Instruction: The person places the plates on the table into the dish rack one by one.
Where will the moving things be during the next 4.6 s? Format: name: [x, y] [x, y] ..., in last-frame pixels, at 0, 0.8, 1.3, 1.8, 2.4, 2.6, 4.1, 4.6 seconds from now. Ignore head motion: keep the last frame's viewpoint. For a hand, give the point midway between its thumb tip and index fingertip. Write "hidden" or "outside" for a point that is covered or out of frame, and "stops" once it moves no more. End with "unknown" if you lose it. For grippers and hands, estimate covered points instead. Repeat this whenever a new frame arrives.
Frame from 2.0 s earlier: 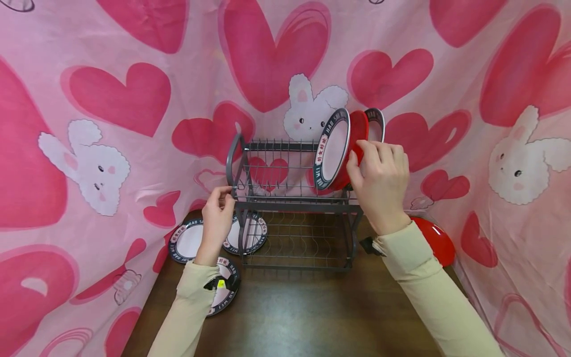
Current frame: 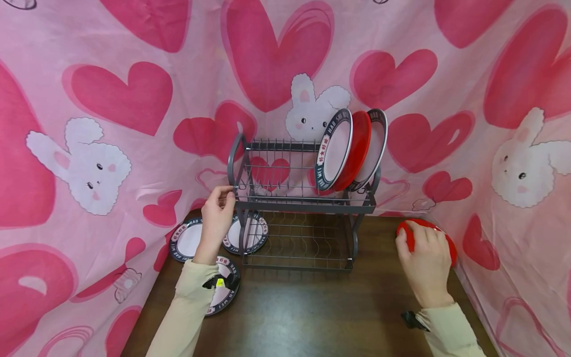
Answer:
right hand: [409, 229] [423, 241] [431, 245] [438, 250] [444, 255] [448, 257] [457, 265] [456, 267]

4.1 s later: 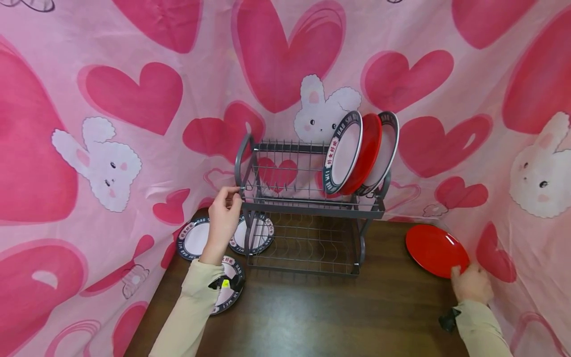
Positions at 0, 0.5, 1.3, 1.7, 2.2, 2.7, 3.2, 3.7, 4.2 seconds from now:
right hand: [470, 274] [468, 276] [461, 279] [454, 278] [452, 279] [453, 282] [453, 285] unknown

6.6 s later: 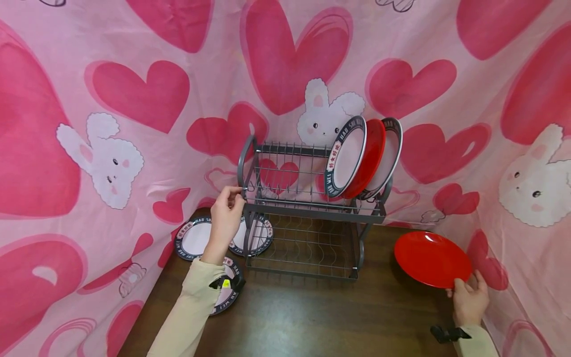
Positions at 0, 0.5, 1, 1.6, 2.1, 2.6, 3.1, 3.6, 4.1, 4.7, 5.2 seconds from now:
red plate: [433, 260] [437, 260] [437, 259] [437, 257] [442, 255] [445, 251] [449, 248] [451, 245] [456, 241] [462, 239] [466, 236]

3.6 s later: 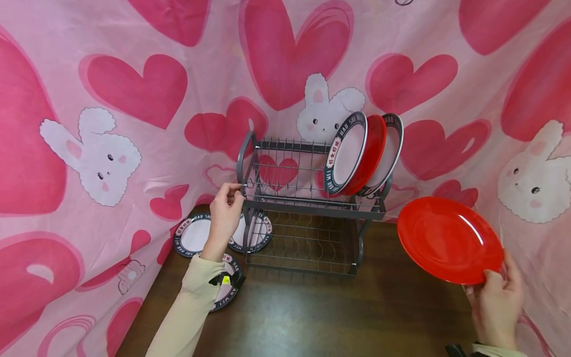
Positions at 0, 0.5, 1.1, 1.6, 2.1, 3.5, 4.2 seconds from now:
red plate: [451, 241] [456, 238] [462, 235] [465, 233] [458, 227] [426, 187] [402, 162]
right hand: [499, 257] [510, 255] [526, 257] [530, 253] [528, 243] [503, 193] [473, 160]

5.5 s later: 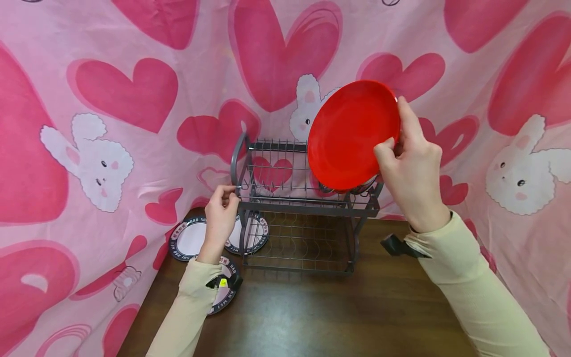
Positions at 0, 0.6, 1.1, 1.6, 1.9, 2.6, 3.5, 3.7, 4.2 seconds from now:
red plate: [353, 136] [343, 132] [335, 135] [329, 141] [324, 145] [316, 151] stops
right hand: [392, 112] [369, 107] [355, 109] [340, 116] [334, 119] [323, 127] [327, 127] [329, 129] [331, 129]

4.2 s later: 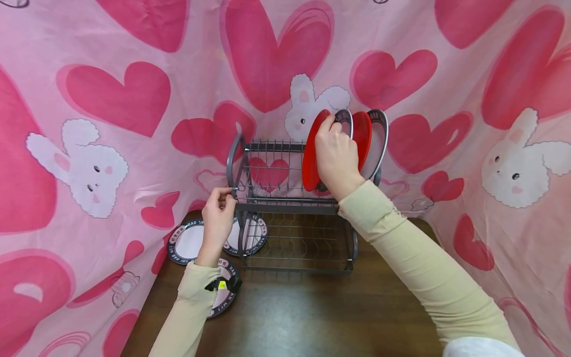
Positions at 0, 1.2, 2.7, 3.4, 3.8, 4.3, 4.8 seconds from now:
right hand: [325, 128] [335, 130] [369, 170] [384, 191] [384, 196] [379, 194] [377, 193]

